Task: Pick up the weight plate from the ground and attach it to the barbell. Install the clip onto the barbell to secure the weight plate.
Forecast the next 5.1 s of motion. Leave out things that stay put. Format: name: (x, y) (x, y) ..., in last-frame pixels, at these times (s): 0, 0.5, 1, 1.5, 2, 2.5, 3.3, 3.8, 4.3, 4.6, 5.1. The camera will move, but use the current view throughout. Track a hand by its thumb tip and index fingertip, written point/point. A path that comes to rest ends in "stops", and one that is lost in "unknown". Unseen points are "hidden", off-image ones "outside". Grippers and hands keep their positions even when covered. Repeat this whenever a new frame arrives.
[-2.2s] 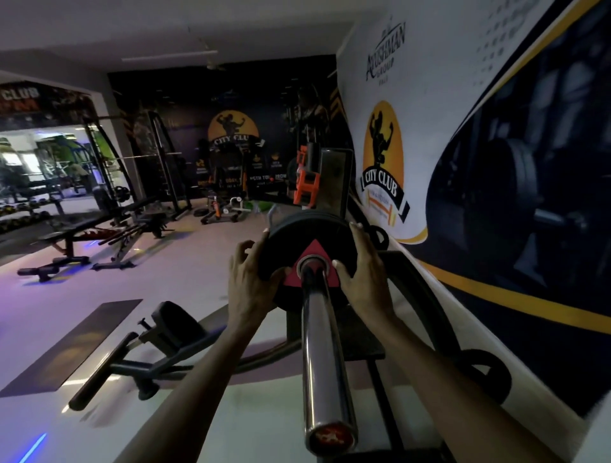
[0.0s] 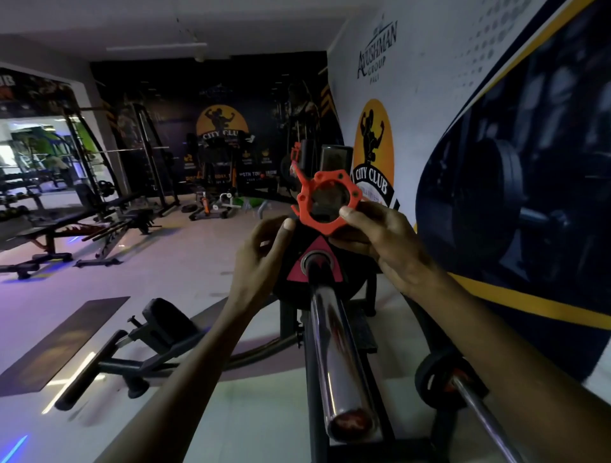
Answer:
red barbell collar clip: (327, 201) (349, 294) (366, 434) (337, 362) (318, 268) (319, 258) (312, 264) (311, 266) (316, 257) stops
right hand: (342, 215)/(337, 211) (396, 296)/(378, 257) (419, 439)/(397, 382) (380, 376)/(369, 351) (340, 274)/(337, 260) (335, 264)/(331, 260) (329, 258)/(331, 257) (328, 260)/(332, 257) (348, 285)/(347, 273) (327, 385)/(334, 355) outside/(124, 450)

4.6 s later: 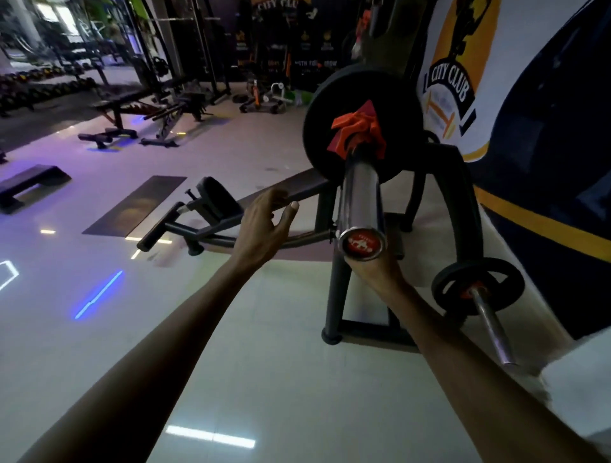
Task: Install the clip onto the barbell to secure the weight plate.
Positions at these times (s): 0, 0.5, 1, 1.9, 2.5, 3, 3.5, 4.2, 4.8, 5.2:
left hand: (298, 202)/(291, 197) (110, 277)/(104, 271) outside outside (9, 136)/(5, 134) (61, 116)/(59, 114) (115, 95)/(118, 93) (192, 81)/(197, 79) (249, 71)/(255, 69) (287, 68)/(293, 66)
right hand: (347, 249)/(359, 228) (168, 281)/(182, 259) (28, 287)/(43, 263) outside/(3, 170) (38, 139)/(48, 132) (80, 118)/(90, 114) (126, 99)/(136, 96) (198, 84)/(206, 82) (251, 74)/(257, 73) (288, 70)/(293, 69)

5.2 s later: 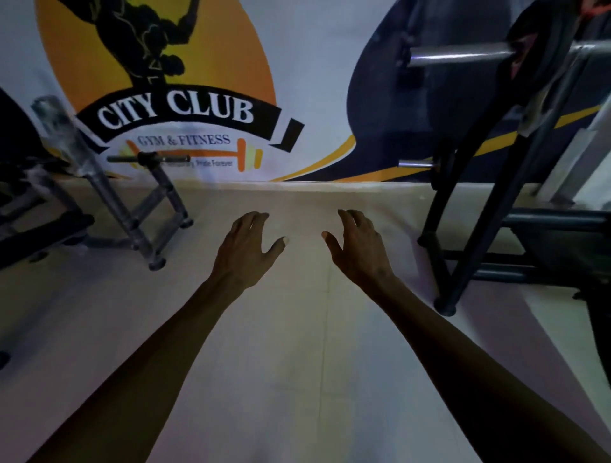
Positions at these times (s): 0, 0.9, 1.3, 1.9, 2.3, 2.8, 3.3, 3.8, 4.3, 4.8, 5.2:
red barbell collar clip: (594, 8) (594, 8) (594, 8) outside outside outside outside (424, 41) (422, 65) (433, 71) (477, 64)
left hand: (284, 239)/(265, 216) (368, 66)/(371, 54) (433, 21)/(441, 5) (526, 11)/outside (523, 8)/(542, 7) outside outside (389, 34)/(400, 22) (392, 50)/(411, 42) (400, 52)/(422, 44) (441, 52)/(455, 48)
right hand: (326, 234)/(341, 211) (392, 61)/(410, 47) (462, 8)/outside outside outside outside outside (395, 25)/(407, 11) (395, 45)/(403, 32) (406, 55)/(420, 41) (449, 51)/(462, 45)

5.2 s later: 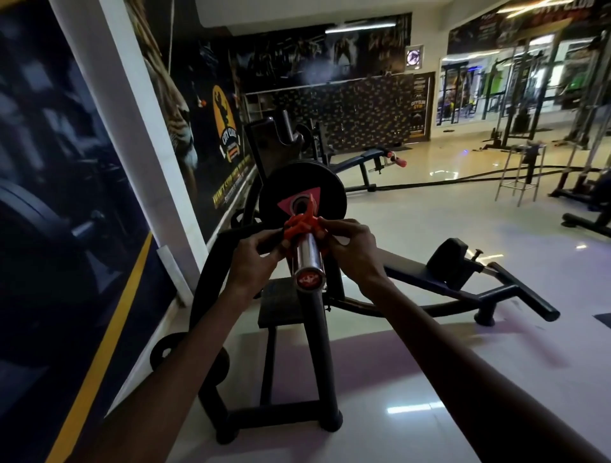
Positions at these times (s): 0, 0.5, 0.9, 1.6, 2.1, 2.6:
red barbell collar clip: (304, 232) (307, 200) (310, 196) (291, 208) (296, 208) (299, 208)
left hand: (291, 244)/(285, 231) (308, 180)/(297, 217) (310, 171)/(295, 200) (286, 189)/(287, 203) (289, 195)/(291, 204) (292, 193)/(287, 205)
right hand: (321, 234)/(320, 221) (317, 204)/(314, 198) (319, 205)/(311, 204) (311, 200)/(308, 199) (313, 203)/(312, 199) (317, 205)/(317, 200)

